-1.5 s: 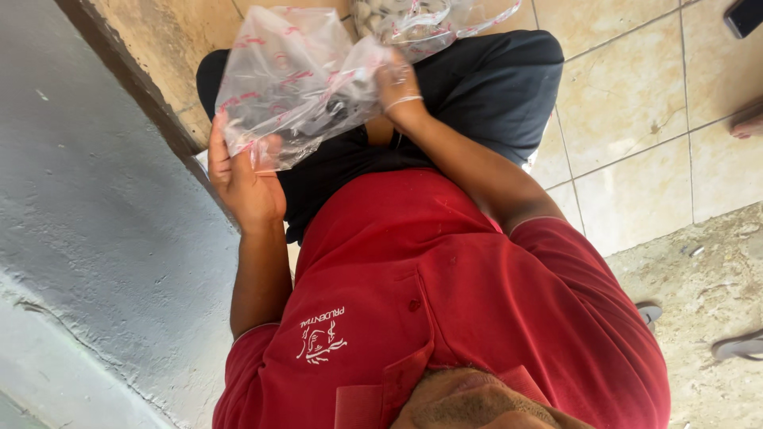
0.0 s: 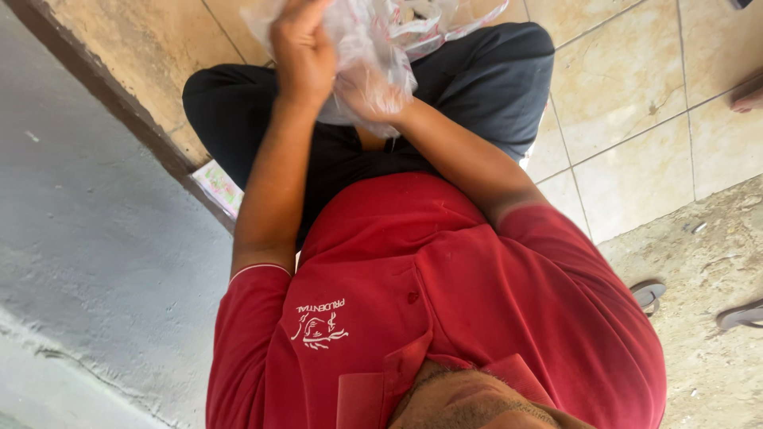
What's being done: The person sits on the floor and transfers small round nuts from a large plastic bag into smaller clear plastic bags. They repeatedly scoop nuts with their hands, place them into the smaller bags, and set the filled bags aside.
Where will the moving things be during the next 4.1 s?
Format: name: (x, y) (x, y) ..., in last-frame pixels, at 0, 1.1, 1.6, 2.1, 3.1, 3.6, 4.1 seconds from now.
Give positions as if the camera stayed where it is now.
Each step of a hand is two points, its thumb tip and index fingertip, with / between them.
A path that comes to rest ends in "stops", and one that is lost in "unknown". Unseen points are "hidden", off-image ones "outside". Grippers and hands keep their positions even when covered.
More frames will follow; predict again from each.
clear plastic bag with red print: (352, 57) (268, 21) (269, 22) (274, 1) (281, 11) (267, 12) (251, 25)
large plastic bag of nuts: (423, 18) (423, 18) (417, 17) (410, 4) (406, 11) (397, 16) (397, 16)
left hand: (316, 16)/outside outside (374, 31)/(361, 9) outside outside outside (309, 33)/outside
right hand: (332, 65)/(318, 47) outside unknown

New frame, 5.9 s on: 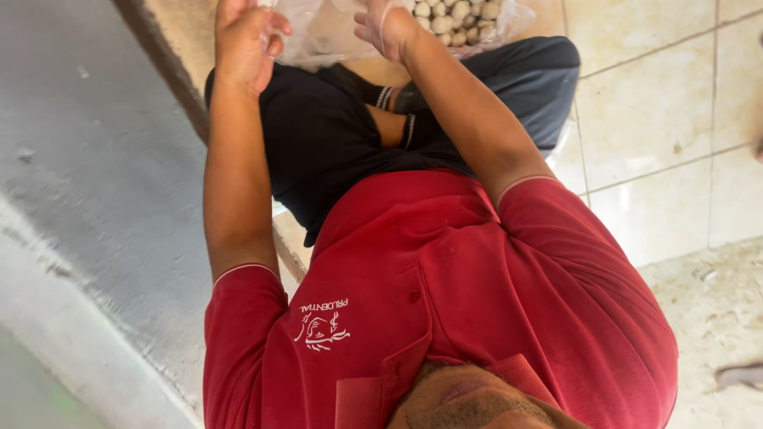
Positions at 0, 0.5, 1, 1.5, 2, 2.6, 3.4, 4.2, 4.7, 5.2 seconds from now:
clear plastic bag with red print: (316, 30) (343, 19) (328, 13) (330, 19) (334, 13) (322, 3) (357, 20) (346, 18) (348, 26) (345, 17)
left hand: (267, 12)/outside (327, 53)/(315, 3) (320, 44)/outside (295, 22)/outside (291, 44)/(270, 2) (392, 4)/outside (342, 19)/outside (330, 62)/(309, 4) outside/(306, 2) outside

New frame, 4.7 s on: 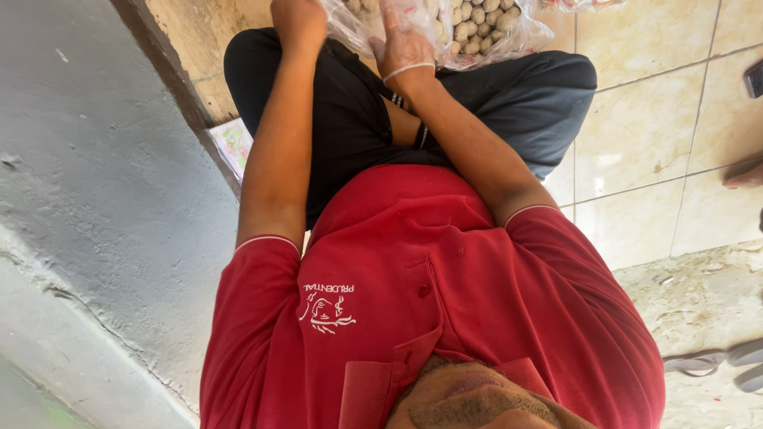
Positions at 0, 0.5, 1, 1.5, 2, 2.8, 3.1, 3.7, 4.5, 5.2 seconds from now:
clear plastic bag with red print: (360, 21) (360, 15) (376, 34) (378, 36) (380, 32) (384, 26) (383, 31) (384, 32) (380, 26) (383, 26)
left hand: outside outside outside outside outside outside (343, 8)/outside outside outside outside
right hand: (371, 38)/(389, 0) outside (372, 84)/(368, 58) unknown

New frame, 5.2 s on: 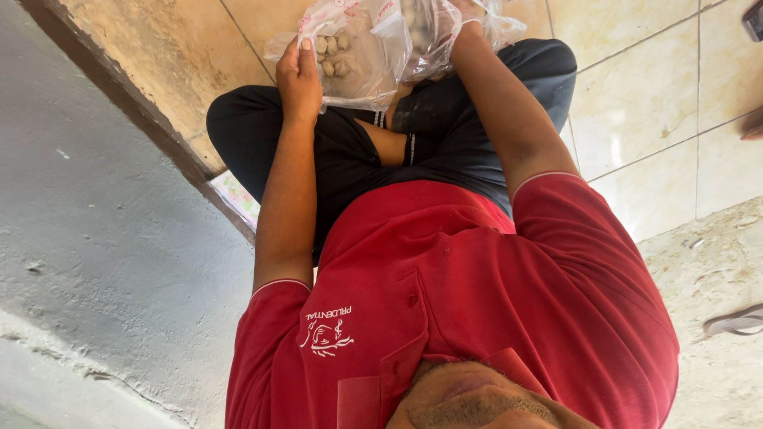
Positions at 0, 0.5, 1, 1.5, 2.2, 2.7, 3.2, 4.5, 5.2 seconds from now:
clear plastic bag with red print: (352, 55) (335, 56) (343, 57) (345, 58) (337, 57) (344, 50) (348, 51) (343, 52) (334, 54)
left hand: (306, 39)/(313, 27) (309, 30)/(312, 13) (303, 36)/(306, 21) (298, 39)/(305, 25) (297, 34)/(304, 21) (297, 34)/(305, 25) (299, 32)/(306, 21) (301, 33)/(306, 20) (301, 28)/(304, 14)

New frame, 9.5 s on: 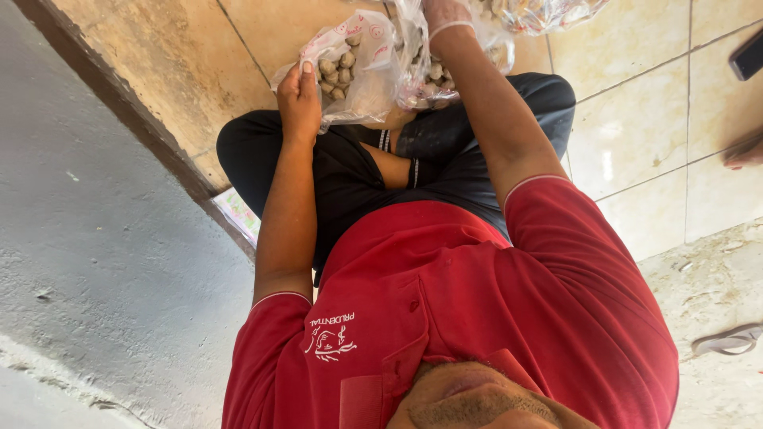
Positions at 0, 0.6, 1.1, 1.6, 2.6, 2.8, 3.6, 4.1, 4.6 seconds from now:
right hand: (432, 35)/outside (366, 94)/(365, 74) unknown

